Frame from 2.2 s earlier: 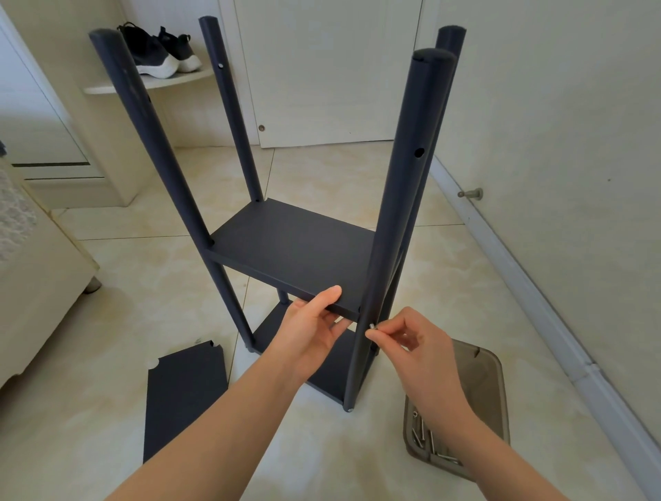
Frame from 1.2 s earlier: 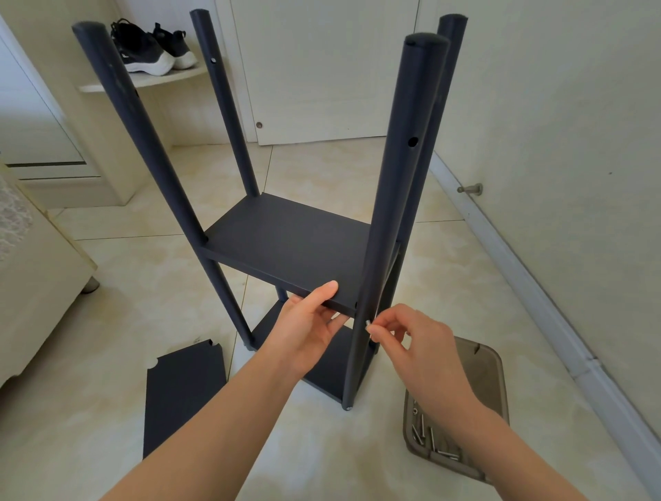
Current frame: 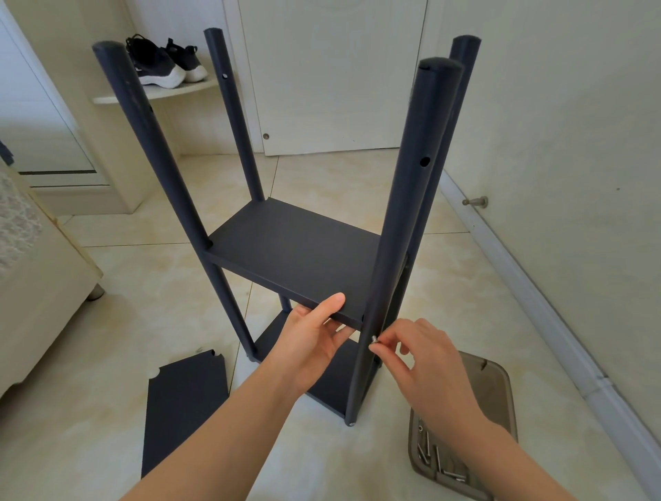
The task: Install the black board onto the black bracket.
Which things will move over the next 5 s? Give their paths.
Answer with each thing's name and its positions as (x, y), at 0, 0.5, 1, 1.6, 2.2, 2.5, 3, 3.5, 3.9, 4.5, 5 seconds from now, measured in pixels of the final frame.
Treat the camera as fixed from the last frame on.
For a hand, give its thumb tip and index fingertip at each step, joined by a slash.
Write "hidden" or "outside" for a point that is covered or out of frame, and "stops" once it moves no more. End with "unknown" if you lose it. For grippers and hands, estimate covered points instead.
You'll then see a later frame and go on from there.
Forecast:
black four-post rack frame: (315, 262) (314, 262) (314, 262) (305, 268) (307, 274) (307, 270) (303, 279) (309, 276) (308, 277) (310, 274) (313, 266)
black notched shelf board: (299, 255) (299, 255) (299, 251) (299, 256) (304, 266) (306, 257) (300, 272) (296, 268) (296, 269) (298, 265) (302, 258)
left hand: (344, 295)/(345, 286) (342, 292)/(345, 283) (340, 287)/(342, 278) (340, 292)/(339, 278) (340, 303)/(340, 289) (344, 302)/(346, 287) (338, 310)/(339, 295) (336, 307)/(337, 298) (306, 299)/(298, 311) (377, 356)/(366, 291) (377, 350)/(366, 303)
right hand: (371, 347)/(380, 354) (373, 341)/(378, 353) (364, 341)/(367, 307) (362, 344)/(366, 315) (359, 347)/(364, 334) (363, 348)/(367, 330) (356, 349)/(364, 294) (363, 345)/(362, 308) (361, 344)/(364, 305) (362, 344)/(363, 302) (372, 333)/(372, 282)

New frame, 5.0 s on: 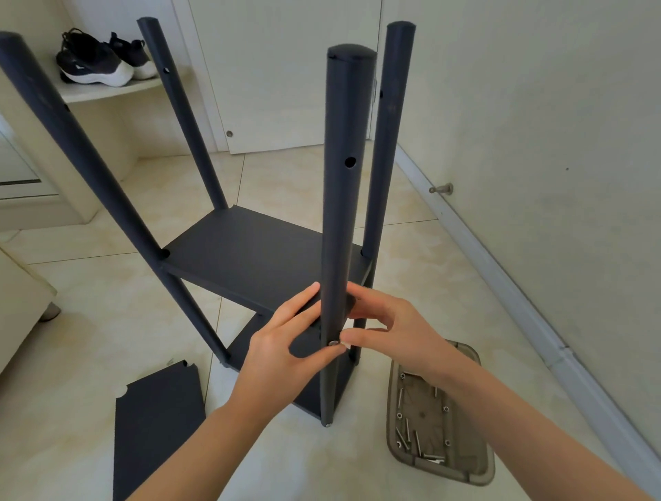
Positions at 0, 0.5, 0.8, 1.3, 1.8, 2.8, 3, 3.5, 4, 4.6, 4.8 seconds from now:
black four-post rack frame: (274, 267) (275, 266) (285, 269) (289, 269) (286, 269) (278, 270) (270, 267) (224, 257) (149, 268) (91, 351) (95, 371)
black notched shelf board: (260, 258) (263, 261) (272, 262) (275, 260) (276, 263) (265, 260) (258, 261) (204, 245) (97, 255) (50, 324) (57, 344)
silver screw: (334, 343) (332, 344) (335, 341) (335, 342) (335, 341) (343, 340) (335, 332) (284, 278) (160, 251) (54, 339) (53, 369)
left hand: (343, 347)/(331, 299) (341, 348)/(328, 304) (344, 344)/(333, 305) (342, 343)/(331, 305) (343, 343)/(334, 305) (353, 344)/(340, 293) (344, 337)/(330, 286) (292, 279)/(274, 240) (177, 250)/(165, 230) (64, 334)/(77, 325) (61, 366)/(84, 355)
right hand: (338, 330)/(336, 278) (418, 392)/(411, 387) (412, 418)/(406, 409) (407, 415)/(402, 414) (412, 400)/(407, 395) (342, 337)/(319, 349) (337, 331)/(316, 345) (308, 294)/(299, 315) (242, 269)/(238, 288) (146, 306)/(154, 327) (133, 328)/(144, 345)

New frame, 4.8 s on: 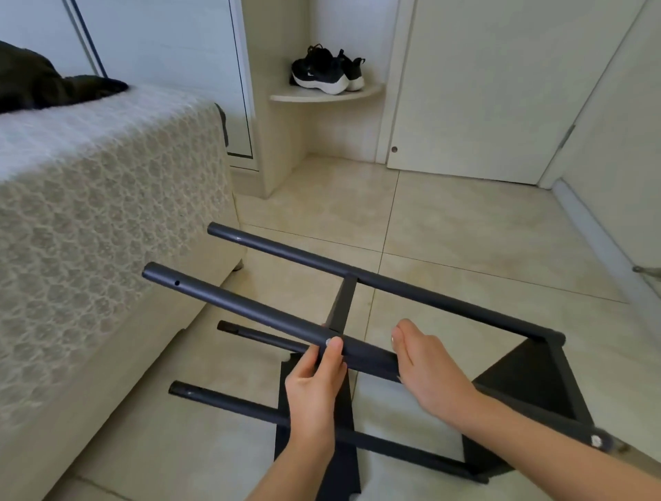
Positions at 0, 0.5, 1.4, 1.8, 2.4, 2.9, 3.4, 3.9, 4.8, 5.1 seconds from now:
black four-post rack frame: (356, 356) (354, 371) (362, 380) (363, 378) (364, 379) (355, 381) (349, 388) stops
black notched shelf board: (336, 320) (331, 342) (325, 358) (327, 355) (331, 356) (324, 354) (313, 351) stops
left hand: (345, 343)/(344, 337) (326, 358)/(330, 349) (324, 365)/(311, 388) (327, 375)/(307, 329) (327, 373)/(346, 325) (319, 371)/(334, 324) (306, 376)/(317, 329) stops
right hand: (391, 330)/(393, 349) (384, 340)/(389, 359) (385, 364)/(390, 378) (384, 367)/(389, 379) (366, 349)/(367, 370) (335, 350)/(328, 351) (311, 363)/(301, 367) (308, 368)/(299, 370) (302, 372)/(294, 381) (304, 372)/(294, 379)

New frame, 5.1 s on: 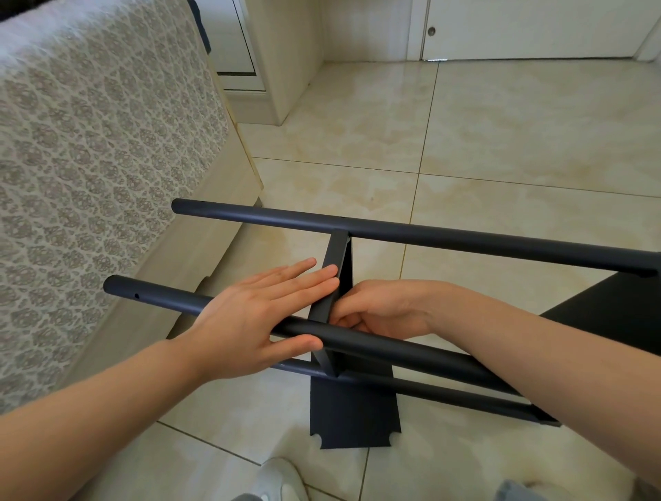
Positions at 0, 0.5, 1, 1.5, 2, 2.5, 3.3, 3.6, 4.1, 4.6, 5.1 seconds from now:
black notched shelf board: (328, 300) (326, 299) (326, 299) (326, 299) (327, 297) (328, 290) (327, 289) (327, 288) stops
right hand: (324, 322)/(314, 330) (326, 329)/(318, 334) (322, 325)/(314, 332) (318, 324)/(314, 332) (323, 323)/(317, 328) (322, 332)/(325, 335) (324, 329)/(325, 332) (320, 328)/(319, 334) (322, 324)/(323, 328) (323, 323)/(330, 324) (324, 324)/(324, 328)

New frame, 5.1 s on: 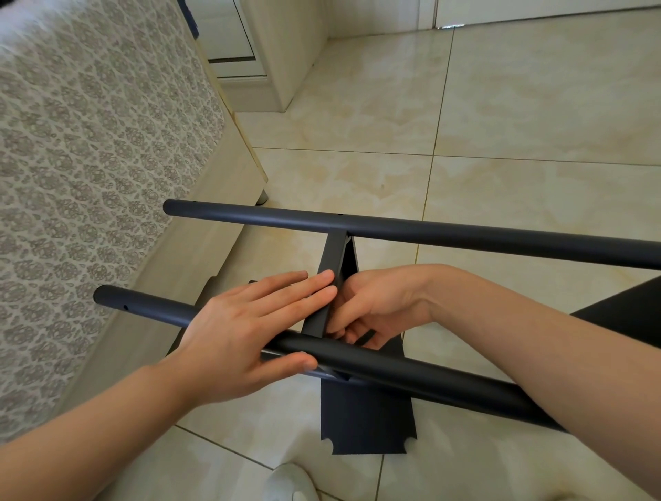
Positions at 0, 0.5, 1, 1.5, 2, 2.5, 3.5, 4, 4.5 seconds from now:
black four-post rack frame: (380, 356) (381, 356) (380, 355) (382, 356) (380, 355) (384, 351) (398, 332) (396, 324) (437, 302)
black notched shelf board: (328, 294) (328, 295) (329, 294) (328, 294) (327, 294) (327, 307) (342, 318) (351, 310) (387, 273)
silver screw: hidden hidden hidden hidden hidden hidden (342, 335) (346, 330) (386, 294)
left hand: (319, 353)/(332, 285) (318, 353)/(333, 284) (317, 352)/(330, 285) (317, 350)/(329, 282) (316, 348)/(327, 280) (323, 350)/(338, 279) (291, 318)/(293, 325) (305, 307)/(308, 310) (349, 270)/(331, 254)
right hand: (326, 335)/(326, 341) (322, 336)/(322, 344) (325, 337)/(323, 341) (325, 333)/(329, 338) (322, 334)/(327, 337) (328, 340)/(329, 342) (435, 205)/(429, 220) (413, 219)/(411, 215) (473, 177)/(465, 180)

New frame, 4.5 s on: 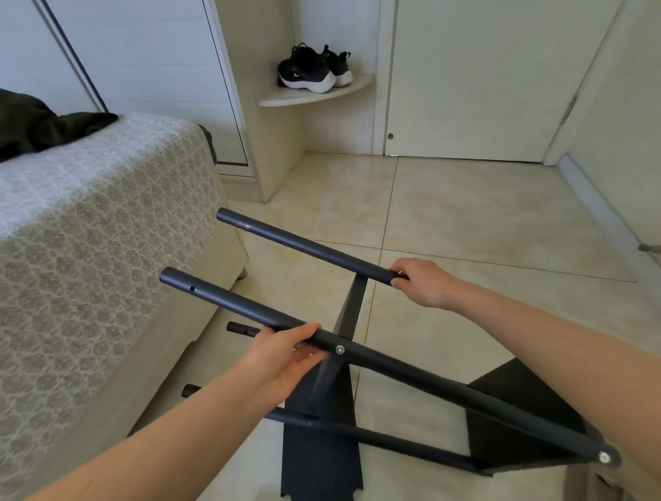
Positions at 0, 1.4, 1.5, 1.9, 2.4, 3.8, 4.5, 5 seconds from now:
black four-post rack frame: (372, 356) (480, 337) (477, 344) (470, 359) (494, 370) (485, 359) (509, 380) (493, 360)
black notched shelf board: (341, 336) (484, 315) (481, 321) (469, 341) (493, 352) (487, 348) (484, 344) (475, 337)
silver screw: (340, 350) (406, 357) (402, 365) (392, 396) hidden hidden hidden hidden
left hand: (317, 332)/(305, 322) (436, 333)/(451, 291) (427, 344)/(443, 306) (412, 381)/(427, 354) (453, 399)/(478, 375) (424, 383)/(417, 355) (525, 426)/(493, 420) (514, 408)/(498, 401)
right hand: (393, 277)/(391, 278) (533, 403)/(544, 382) (528, 416)/(536, 387) (509, 453)/(516, 409) (532, 468)/(531, 420) (533, 456)/(527, 433) (593, 441)/(585, 392) (599, 434)/(599, 412)

